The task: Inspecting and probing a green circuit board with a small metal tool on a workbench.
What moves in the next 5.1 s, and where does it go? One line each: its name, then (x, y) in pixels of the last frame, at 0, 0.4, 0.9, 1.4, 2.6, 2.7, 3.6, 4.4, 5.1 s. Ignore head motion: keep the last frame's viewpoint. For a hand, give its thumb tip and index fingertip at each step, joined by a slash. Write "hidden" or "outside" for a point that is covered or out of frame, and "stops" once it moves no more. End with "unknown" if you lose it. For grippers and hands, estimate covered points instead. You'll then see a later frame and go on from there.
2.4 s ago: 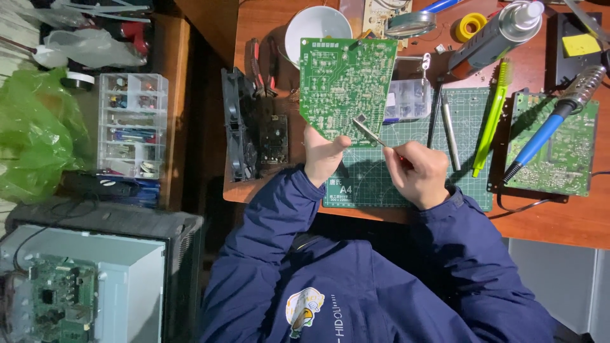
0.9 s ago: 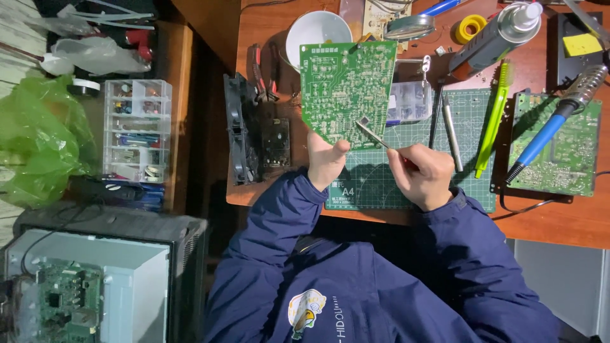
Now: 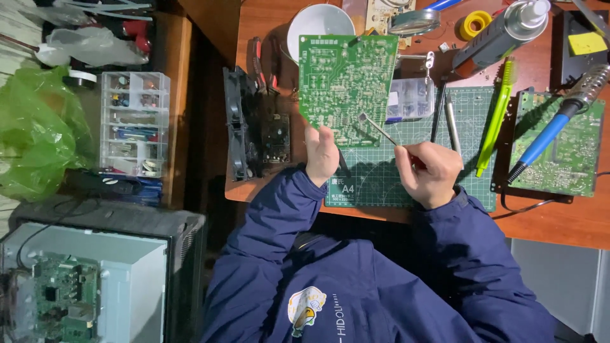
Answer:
green circuit board with a cut corner: (346, 90) (358, 92) (362, 94) (352, 87) (354, 91) (355, 90) (359, 92) (359, 90) (365, 98)
left hand: (322, 124)/(321, 97) (333, 131)/(328, 93) (341, 134)/(339, 96) (333, 133)/(326, 92) (332, 131)/(332, 92) (331, 131)/(332, 91) (339, 131)/(335, 91) (336, 131)/(335, 91) (326, 126)/(337, 92)

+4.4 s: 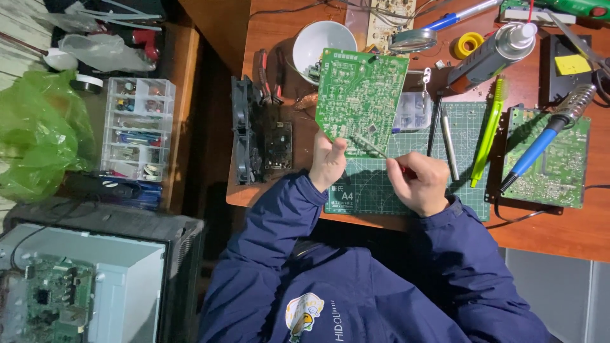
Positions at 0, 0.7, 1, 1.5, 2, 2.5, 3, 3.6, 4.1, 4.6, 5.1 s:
green circuit board with a cut corner: (360, 102) (366, 110) (369, 110) (370, 111) (363, 108) (368, 108) (368, 109) (364, 104) (352, 107) (353, 104) (349, 103)
thin metal tool with red handle: (383, 156) (381, 155) (378, 154) (380, 152) (380, 151) (381, 150) (380, 150) (408, 143) (413, 142) (432, 137) (422, 135)
left hand: (338, 140)/(337, 102) (328, 134)/(339, 104) (325, 134)/(334, 104) (330, 134)/(339, 105) (329, 129)/(334, 99) (334, 132)/(341, 100) (334, 132)/(340, 101) (349, 130)/(346, 103) (351, 132)/(331, 125) (337, 129)/(336, 121) (341, 143)/(332, 122)
right hand: (392, 159)/(395, 172) (390, 160)/(391, 170) (388, 154)/(389, 161) (390, 155)/(389, 159) (391, 155)/(388, 158) (391, 154)/(388, 159) (390, 154)/(389, 159) (413, 145)/(407, 151) (419, 143)/(413, 150) (441, 141)/(424, 146) (436, 141)/(418, 144)

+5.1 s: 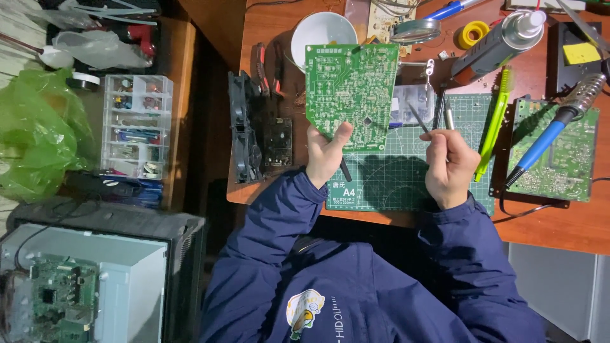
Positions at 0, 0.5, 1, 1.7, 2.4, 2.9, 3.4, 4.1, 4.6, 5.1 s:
green circuit board with a cut corner: (350, 96) (350, 95) (354, 96) (350, 94) (376, 109) (375, 104) stops
thin metal tool with red handle: (425, 130) (399, 138) (395, 140) (401, 139) (402, 153) (398, 153) stops
left hand: (342, 138)/(333, 117) (351, 142)/(335, 101) (356, 143)/(336, 100) (353, 146)/(333, 99) (370, 137)/(356, 101) (373, 139)/(355, 103) (369, 138)/(354, 104) (369, 141)/(347, 103) (369, 144)/(344, 101) (372, 146)/(354, 103)
right hand: (439, 135)/(422, 139) (414, 141)/(405, 146) (407, 140)/(400, 147) (413, 142)/(406, 151) (401, 151)/(395, 148) (395, 151)/(394, 146) (393, 146)/(392, 144) stops

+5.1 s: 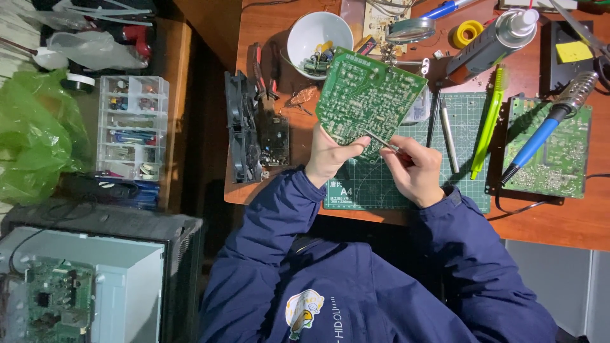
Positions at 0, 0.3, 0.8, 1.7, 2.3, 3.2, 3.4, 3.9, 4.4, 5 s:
green circuit board with a cut corner: (368, 103) (367, 103) (361, 98) (374, 103) (373, 104) (371, 103) (370, 103) (386, 111) (362, 103) (345, 96)
thin metal tool with red handle: (393, 148) (392, 148) (397, 143) (381, 174) (379, 174) (378, 175) (379, 175) (391, 154) (402, 133) (380, 138)
left hand: (369, 146)/(350, 104) (370, 145)/(354, 106) (355, 134)/(345, 105) (367, 140)/(359, 110) (365, 138)/(361, 113) (363, 141)/(354, 110) (362, 141)/(351, 108) (376, 154)/(372, 132) (366, 144)/(351, 110) (356, 133)/(331, 101)
right hand: (386, 148)/(387, 146) (387, 149)/(385, 144) (397, 145)/(393, 138) (387, 151)/(383, 138) (388, 151)/(379, 139) (391, 151)/(384, 140) (387, 152)/(385, 142) (400, 140)/(406, 139) (398, 142)/(398, 139) (388, 143)/(383, 146)

